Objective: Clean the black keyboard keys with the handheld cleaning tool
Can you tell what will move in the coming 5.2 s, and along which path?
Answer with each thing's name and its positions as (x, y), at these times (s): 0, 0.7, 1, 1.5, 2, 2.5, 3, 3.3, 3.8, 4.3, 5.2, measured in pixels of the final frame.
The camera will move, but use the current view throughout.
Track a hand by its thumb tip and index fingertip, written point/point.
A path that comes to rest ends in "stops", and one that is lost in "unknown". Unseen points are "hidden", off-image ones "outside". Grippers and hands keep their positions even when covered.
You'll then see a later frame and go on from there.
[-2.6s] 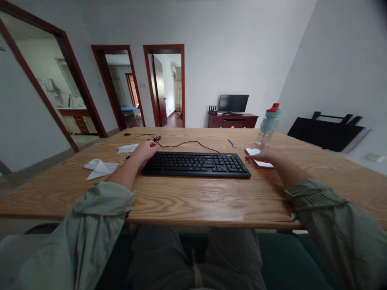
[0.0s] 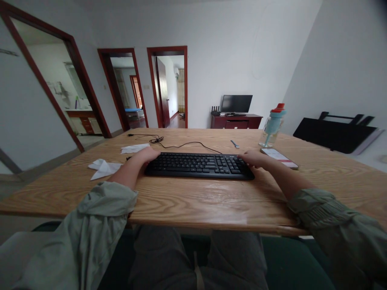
black wired keyboard: (199, 165) (203, 145) (204, 145) (203, 149) (203, 149) (203, 149) (203, 149) (202, 145) (202, 145) (202, 147) (204, 169)
right hand: (236, 157)/(242, 164) (244, 144)/(246, 138) (243, 142)/(245, 141) (242, 144)/(242, 147) (243, 144)/(243, 148) (242, 144)/(243, 148) (242, 145)/(243, 148) (243, 144)/(244, 146) (242, 145)/(243, 146) (242, 145)/(243, 146) (236, 154)/(239, 160)

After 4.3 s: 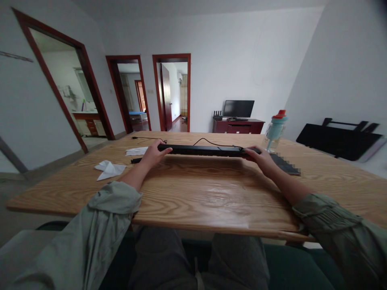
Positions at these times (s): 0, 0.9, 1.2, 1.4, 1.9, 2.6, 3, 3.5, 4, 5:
black wired keyboard: (205, 151) (207, 172) stops
black handheld cleaning tool: (137, 160) (137, 160) (137, 160) (137, 160) (148, 157) (172, 153) (200, 145) (225, 151) (219, 165) (222, 168)
left hand: (172, 149)/(165, 147) (172, 156)/(167, 160) (172, 158)/(168, 159) (172, 156)/(170, 156) (151, 163)/(150, 160) (174, 156)/(174, 154) (203, 142)/(200, 140) (192, 149)/(191, 145) (201, 175)/(202, 167) (193, 179)/(196, 180)
right hand: (244, 150)/(245, 150) (238, 158)/(241, 164) (237, 159)/(245, 164) (241, 156)/(247, 156) (217, 192)/(210, 167) (222, 186)/(215, 162) (208, 157)/(206, 151) (213, 159)/(213, 156) (211, 172)/(209, 167) (208, 176)/(203, 174)

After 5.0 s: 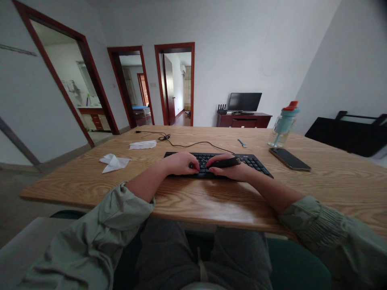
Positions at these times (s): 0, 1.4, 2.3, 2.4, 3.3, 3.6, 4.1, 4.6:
black handheld cleaning tool: (226, 163) (225, 159) (241, 136) (237, 143) (237, 139) (225, 125) (225, 138) (249, 141)
small blue brush: (242, 143) (242, 143) (242, 143) (238, 142) (221, 137) (215, 136) (212, 137) (221, 144)
left hand: (196, 173)/(199, 174) (197, 171)/(199, 172) (181, 149)/(180, 151) (180, 149)/(179, 150) (187, 122)/(186, 126) (220, 136)/(217, 137) (214, 149)/(211, 148) (228, 150)/(225, 151)
right hand: (211, 171)/(206, 168) (208, 165)/(209, 165) (241, 143)/(244, 143) (238, 149)/(241, 147) (236, 142)/(239, 144) (218, 132)/(219, 134) (217, 144)/(218, 144) (244, 147)/(246, 146)

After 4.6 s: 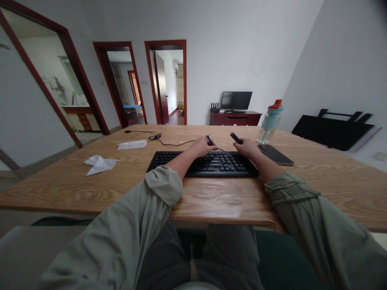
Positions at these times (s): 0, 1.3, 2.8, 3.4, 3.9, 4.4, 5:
black handheld cleaning tool: (237, 139) (232, 143) stops
small blue brush: (211, 142) (161, 134) (166, 138) (213, 154) (184, 150) (136, 145) (216, 156)
left hand: (217, 148)/(215, 149) (170, 142)/(168, 142) (171, 143)/(169, 143) (216, 156)/(214, 157) (185, 156)/(183, 158) (144, 152)/(140, 152) (219, 161)/(217, 162)

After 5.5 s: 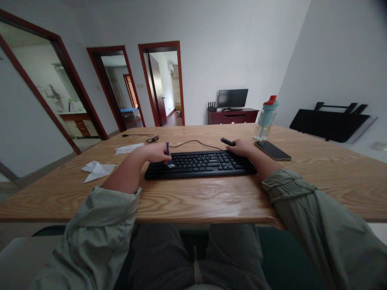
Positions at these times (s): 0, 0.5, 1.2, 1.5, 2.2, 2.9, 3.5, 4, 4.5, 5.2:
black handheld cleaning tool: (229, 142) (228, 142) (229, 142) (229, 142) (229, 133) (217, 136) (232, 135) (247, 133) (237, 134) (248, 128)
small blue brush: (169, 155) (179, 156) (193, 157) (158, 159) (194, 142) (211, 151) (225, 148) (251, 146) (230, 150) (237, 147)
right hand: (226, 148)/(230, 149) (226, 148)/(231, 149) (226, 148)/(231, 148) (226, 148)/(231, 149) (222, 141)/(225, 142) (214, 142)/(214, 145) (227, 141)/(227, 146) (245, 138)/(249, 139) (231, 142)/(233, 146) (239, 138)/(241, 142)

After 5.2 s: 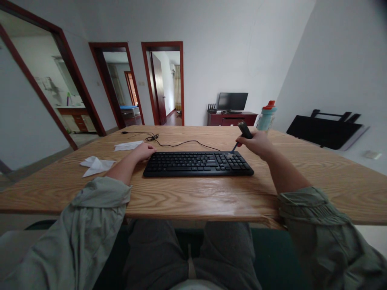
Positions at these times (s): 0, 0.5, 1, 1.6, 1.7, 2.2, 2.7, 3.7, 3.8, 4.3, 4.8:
black handheld cleaning tool: (246, 130) (241, 139) (235, 139) (251, 140) (249, 137) (233, 146) (252, 136) (213, 136) (207, 138) (200, 149) (201, 150)
small blue brush: (234, 148) (242, 155) (223, 158) (251, 154) (239, 153) (221, 162) (247, 148) hidden hidden (226, 148) (226, 148)
right hand: (237, 139)/(238, 144) (240, 148)/(243, 150) (227, 149)/(229, 154) (246, 149)/(248, 150) (240, 147)/(242, 150) (226, 157)/(225, 157) (248, 143)/(250, 145) (214, 143)/(214, 142) (207, 145)/(206, 143) (192, 157)/(195, 155) (192, 158)/(192, 155)

